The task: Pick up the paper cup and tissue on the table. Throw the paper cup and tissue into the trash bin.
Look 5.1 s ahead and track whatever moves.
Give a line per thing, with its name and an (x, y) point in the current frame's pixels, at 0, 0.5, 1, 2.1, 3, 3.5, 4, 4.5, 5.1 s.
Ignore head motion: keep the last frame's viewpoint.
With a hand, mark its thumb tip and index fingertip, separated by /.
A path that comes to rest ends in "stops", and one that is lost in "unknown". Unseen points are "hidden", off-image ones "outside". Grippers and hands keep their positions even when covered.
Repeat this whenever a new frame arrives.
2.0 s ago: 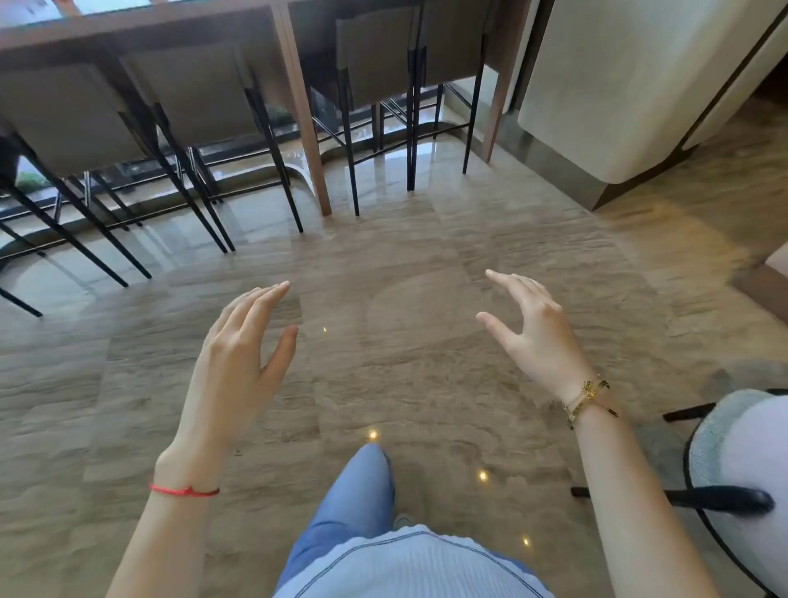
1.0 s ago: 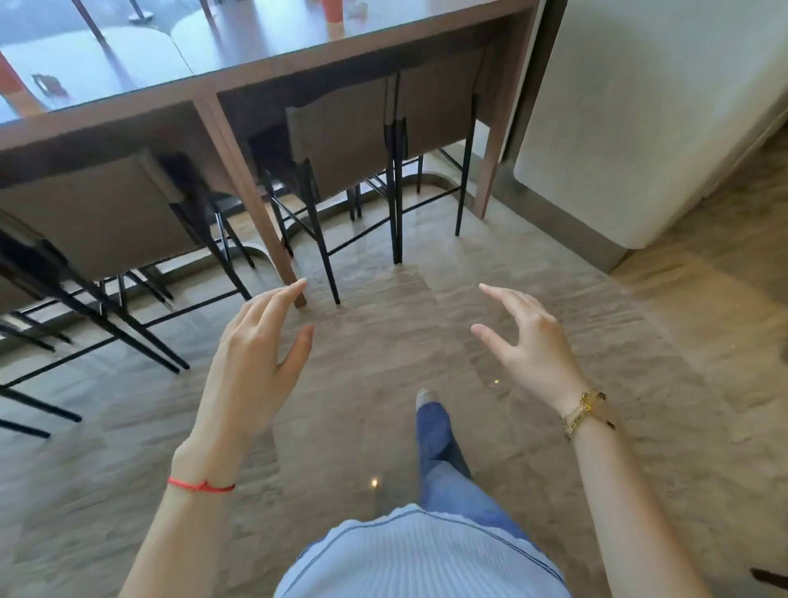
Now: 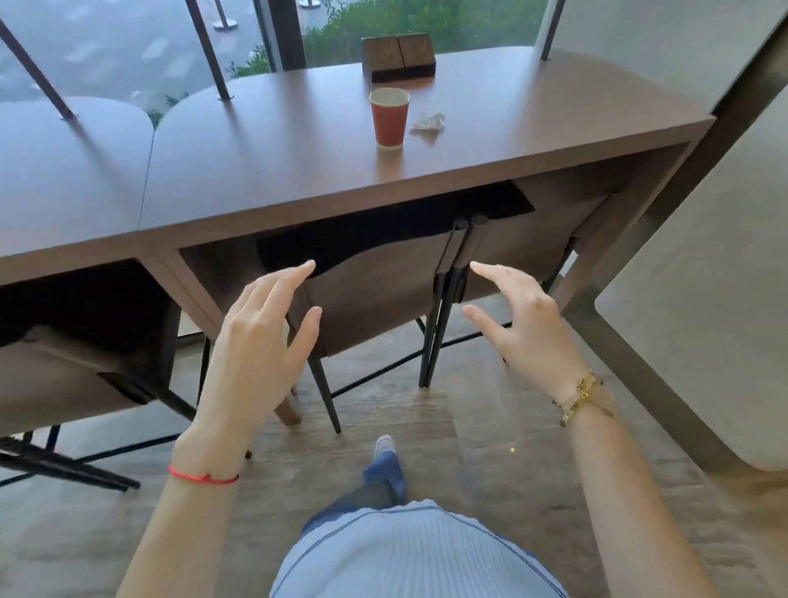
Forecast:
red paper cup: (389, 118) (389, 118) (389, 118) (404, 139) (509, 369) outside hidden hidden hidden
crumpled white tissue: (428, 123) (428, 123) (428, 123) (481, 156) (554, 528) hidden hidden hidden hidden
left hand: (314, 311)/(307, 265) (331, 147)/(319, 110) (397, 126)/(355, 80) (419, 149)/(398, 110) (478, 394)/(525, 337) unknown
right hand: (467, 308)/(473, 264) (442, 147)/(449, 120) (436, 116)/(432, 99) (483, 154)/(483, 148) (544, 535)/(561, 530) unknown

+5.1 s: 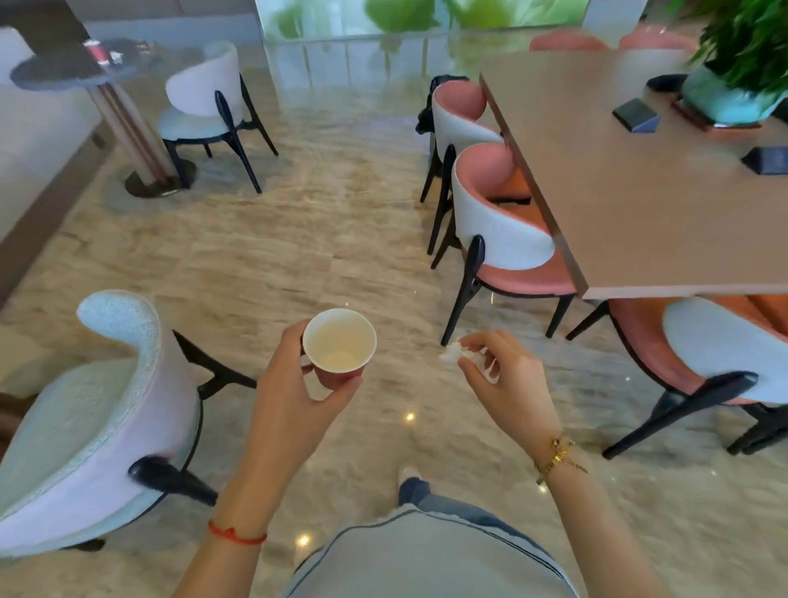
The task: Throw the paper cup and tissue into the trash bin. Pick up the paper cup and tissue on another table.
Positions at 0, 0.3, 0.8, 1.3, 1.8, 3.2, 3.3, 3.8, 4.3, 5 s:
red paper cup: (339, 348) (343, 213) (338, 96) (358, 47) (381, 4) (442, 10) (444, 15) (450, 44) hidden hidden
crumpled white tissue: (461, 354) (435, 221) (399, 112) (406, 68) (422, 20) (461, 14) (462, 22) (453, 53) hidden hidden
left hand: (363, 382)/(327, 324) (361, 238)/(333, 193) (351, 114)/(332, 82) (366, 60)/(355, 36) (388, 15)/outside (443, 14)/(441, 7) (446, 20)/(444, 13) (447, 42)/(448, 38) (442, 4)/(445, 2) outside
right hand: (464, 362)/(462, 345) (438, 225)/(436, 215) (402, 115)/(401, 109) (407, 71)/(408, 65) (423, 22)/(423, 17) (462, 15)/(461, 14) (463, 22)/(463, 22) (461, 48)/(464, 51) (466, 7)/(472, 5) outside

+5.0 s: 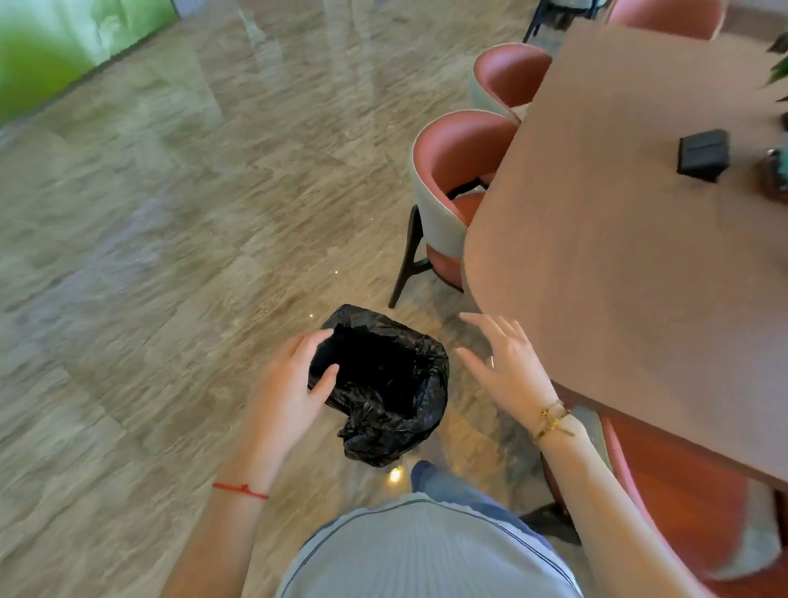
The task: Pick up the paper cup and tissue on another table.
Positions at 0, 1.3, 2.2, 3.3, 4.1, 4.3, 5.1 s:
left hand: (337, 367)/(332, 331) outside unknown

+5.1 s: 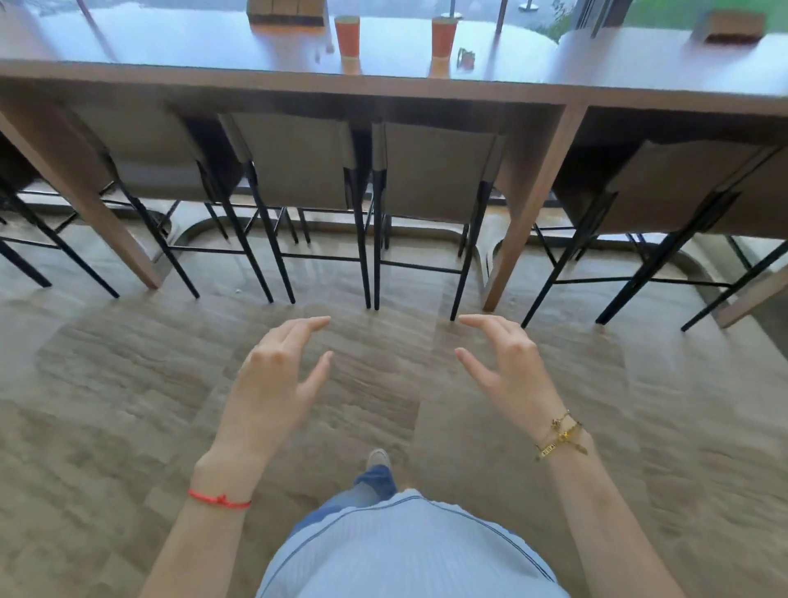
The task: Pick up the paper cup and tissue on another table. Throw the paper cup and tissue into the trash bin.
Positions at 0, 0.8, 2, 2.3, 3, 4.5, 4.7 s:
red paper cup: (443, 37) (443, 37) (444, 36) (444, 31) (446, 72) (544, 540) outside
crumpled white tissue: (465, 58) (465, 58) (462, 60) (465, 58) (488, 100) outside outside
left hand: (326, 358)/(326, 322) (393, 110)/(391, 92) (449, 45)/(436, 26) (448, 41)/(435, 26) (449, 83)/(442, 58) (487, 515)/(568, 519) outside
right hand: (457, 350)/(461, 320) (460, 127)/(462, 112) (465, 57)/(463, 58) (469, 55)/(468, 56) (486, 95)/(487, 94) outside outside

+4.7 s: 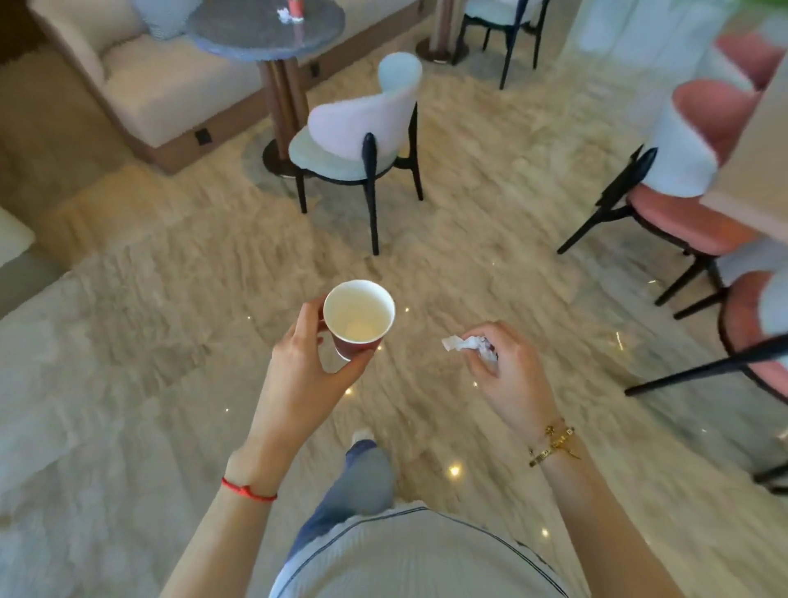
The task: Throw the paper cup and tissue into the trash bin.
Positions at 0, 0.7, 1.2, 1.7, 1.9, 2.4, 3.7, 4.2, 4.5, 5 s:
red paper cup: (357, 319) (508, 93) (576, 31) outside outside outside outside outside outside outside
crumpled white tissue: (470, 345) (562, 145) (618, 82) (645, 22) (650, 5) outside outside outside outside outside
left hand: (374, 355)/(337, 307) (506, 125)/(496, 93) (572, 55)/(565, 34) outside outside outside outside outside outside outside
right hand: (468, 350)/(466, 341) (559, 157)/(557, 153) (613, 92)/(613, 90) (641, 29)/(641, 27) (647, 12)/(646, 10) outside outside outside outside outside

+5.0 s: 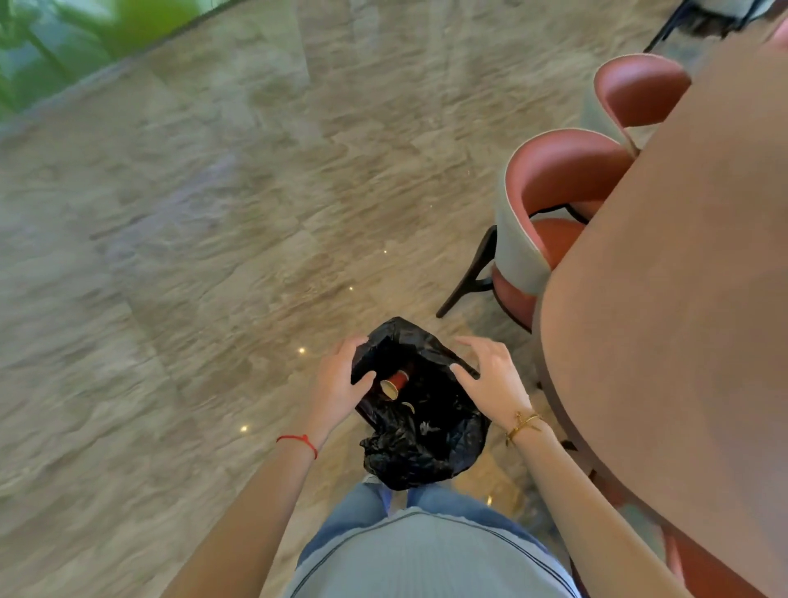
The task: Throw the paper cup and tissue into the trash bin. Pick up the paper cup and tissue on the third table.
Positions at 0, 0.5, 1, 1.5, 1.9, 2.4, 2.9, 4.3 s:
left hand: (375, 370)/(366, 336) (349, 391)/(355, 354) (469, 503)/(493, 466) outside unknown
right hand: (453, 363)/(458, 339) (459, 413)/(470, 382) outside outside unknown

